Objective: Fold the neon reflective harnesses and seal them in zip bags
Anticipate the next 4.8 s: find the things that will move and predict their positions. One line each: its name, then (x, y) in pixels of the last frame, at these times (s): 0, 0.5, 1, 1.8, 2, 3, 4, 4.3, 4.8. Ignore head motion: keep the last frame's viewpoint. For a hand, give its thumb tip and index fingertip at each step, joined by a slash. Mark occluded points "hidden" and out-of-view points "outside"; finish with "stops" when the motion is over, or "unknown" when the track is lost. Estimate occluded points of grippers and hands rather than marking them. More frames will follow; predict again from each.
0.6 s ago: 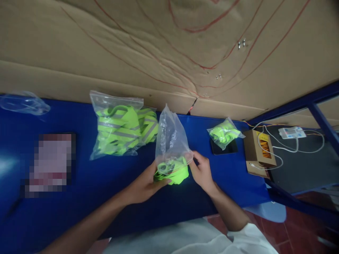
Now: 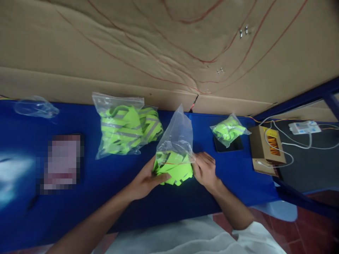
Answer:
neon yellow reflective harness: (174, 168) (173, 160) (177, 168) (172, 169) (167, 166) (172, 162) (165, 163) (163, 167) (163, 168)
clear plastic zip bag: (176, 138) (175, 137) (173, 145) (151, 142) (147, 140) (153, 143) (143, 145) (146, 144) (148, 152)
left hand: (173, 173)/(173, 156) (172, 168)/(172, 150) (162, 175)/(175, 150) (171, 172)/(172, 141) (166, 166)/(167, 141) (173, 164)/(172, 150) (164, 162)/(158, 145) (162, 164)/(164, 143) (173, 173)/(173, 148)
right hand: (193, 159)/(188, 160) (190, 163)/(183, 153) (184, 166)/(183, 153) (178, 163)/(181, 149) (174, 160)/(179, 151) (179, 154)/(184, 147) (169, 169)/(173, 151) (172, 166)/(169, 159) (173, 165)/(172, 158)

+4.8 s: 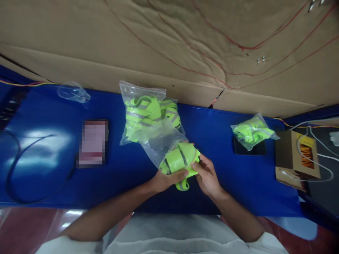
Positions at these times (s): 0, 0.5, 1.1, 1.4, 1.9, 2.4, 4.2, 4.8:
neon yellow reflective harness: (180, 162) (179, 173) (182, 168) (182, 163) (180, 153) (183, 151) (188, 150) (182, 146)
clear plastic zip bag: (166, 145) (155, 151) (168, 149) (167, 142) (165, 138) (172, 135) (179, 132) (179, 135)
left hand: (190, 170)/(190, 143) (183, 201)/(187, 141) (186, 189)/(189, 146) (189, 174)/(187, 140) (187, 173)/(183, 135) (192, 160)/(196, 148) (175, 161)/(185, 138) (180, 153)/(185, 138)
right hand: (190, 161)/(188, 153) (190, 168)/(181, 161) (190, 162)/(186, 161) (193, 162)/(185, 156) (182, 172)/(179, 169) (184, 161)/(178, 159) (199, 163)/(200, 152) (189, 162)/(204, 142)

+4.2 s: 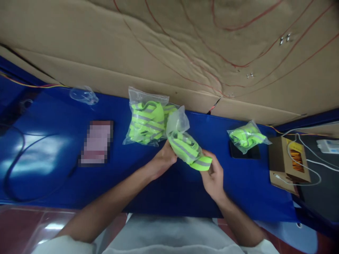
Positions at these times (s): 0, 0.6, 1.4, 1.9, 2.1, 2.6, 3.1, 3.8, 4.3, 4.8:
neon yellow reflective harness: (188, 150) (182, 147) (185, 150) (187, 144) (189, 141) (183, 137) (187, 142) (194, 174) (196, 169) (190, 172)
clear plastic zip bag: (180, 133) (180, 138) (183, 142) (185, 137) (189, 140) (183, 140) (188, 145) (195, 169) (197, 165) (190, 168)
left hand: (177, 158)/(185, 140) (181, 153)/(185, 141) (187, 152)/(191, 147) (188, 154)/(191, 151) (192, 160)/(196, 152) (187, 151)/(194, 148) (188, 160)/(200, 166) (196, 164)/(193, 153) (188, 151)/(189, 152) (189, 150)/(178, 153)
right hand: (198, 163)/(199, 152) (188, 163)/(202, 145) (188, 165)/(193, 156) (186, 160)/(186, 160) (189, 158)/(187, 155) (188, 157)/(193, 146) (193, 153)/(202, 154) (220, 165)/(211, 149) (210, 157)/(206, 154) (209, 154)/(206, 153)

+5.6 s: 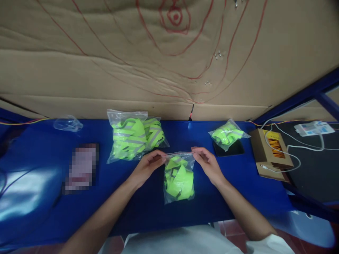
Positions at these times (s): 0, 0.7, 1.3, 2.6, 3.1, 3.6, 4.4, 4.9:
neon yellow reflective harness: (179, 179) (177, 179) (177, 181) (175, 190) (175, 193) (176, 195) (176, 198) (173, 196)
clear plastic zip bag: (179, 176) (177, 177) (177, 178) (175, 188) (175, 191) (176, 194) (176, 197) (174, 194)
left hand: (167, 158)/(166, 158) (164, 158)/(162, 159) (170, 159)/(175, 153) (172, 164)/(173, 167) (172, 162)/(174, 166) (175, 167)/(177, 168) (177, 170)/(179, 170) (176, 168)/(175, 168)
right hand: (193, 154)/(192, 153) (191, 159)/(191, 160) (189, 159)/(189, 160) (185, 166)/(187, 168) (184, 167)/(186, 169) (180, 168)/(179, 168) (180, 172)/(181, 173) (185, 172)/(184, 168)

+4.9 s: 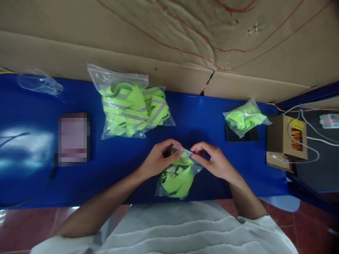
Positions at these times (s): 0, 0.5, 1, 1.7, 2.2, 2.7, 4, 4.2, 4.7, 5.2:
neon yellow reflective harness: (177, 176) (177, 177) (176, 181) (166, 182) (186, 109) stops
clear plastic zip bag: (177, 174) (177, 174) (176, 179) (166, 181) (185, 108) stops
neon yellow reflective harness: (245, 118) (245, 118) (245, 118) (245, 118) (245, 118) (242, 117) (156, 166) (157, 159) (156, 158) (160, 168)
clear plastic zip bag: (246, 118) (246, 118) (246, 118) (246, 118) (246, 118) (242, 116) (163, 162) (162, 157) (159, 155) (161, 166)
left hand: (184, 151)/(182, 150) (183, 151)/(182, 152) (184, 153)/(183, 153) (149, 159)/(149, 164) (142, 164)/(148, 162) (116, 167)/(138, 187) (166, 157)/(174, 143) (168, 151)/(173, 139) (178, 155)/(170, 158) (175, 154)/(173, 160)
right hand: (193, 156)/(191, 152) (191, 156)/(190, 157) (187, 155)/(185, 156) (181, 164)/(180, 164) (198, 109)/(203, 93) (230, 126)/(251, 109) (185, 150)/(184, 148) (182, 149)/(182, 150) (179, 156)/(180, 159) (180, 166)/(177, 170)

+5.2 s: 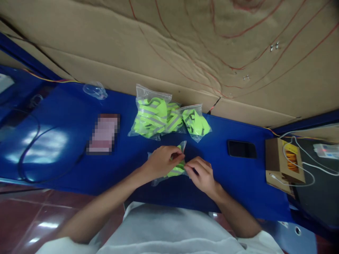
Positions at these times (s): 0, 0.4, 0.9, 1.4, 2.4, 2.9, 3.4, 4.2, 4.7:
neon yellow reflective harness: (172, 165) (176, 168) (192, 168) (208, 175) (192, 170) (183, 170) (207, 180) (283, 204) (238, 179)
clear plastic zip bag: (173, 164) (178, 168) (199, 172) (217, 179) (200, 171) (192, 173) (212, 182) (252, 131) (255, 143)
left hand: (186, 156)/(182, 162) (187, 162)/(184, 171) (197, 181)/(187, 193) (227, 236)/(239, 219) (187, 176)/(204, 172) (180, 176)/(194, 173) (195, 182)/(218, 181) (242, 153)/(245, 125) (227, 172)/(231, 150)
right hand: (189, 167)/(186, 169) (189, 165)/(191, 169) (213, 159)/(215, 165) (230, 185)/(230, 174) (201, 184)/(197, 169) (191, 191)/(187, 170) (208, 184)/(201, 177) (302, 207)/(297, 193) (247, 176)/(241, 169)

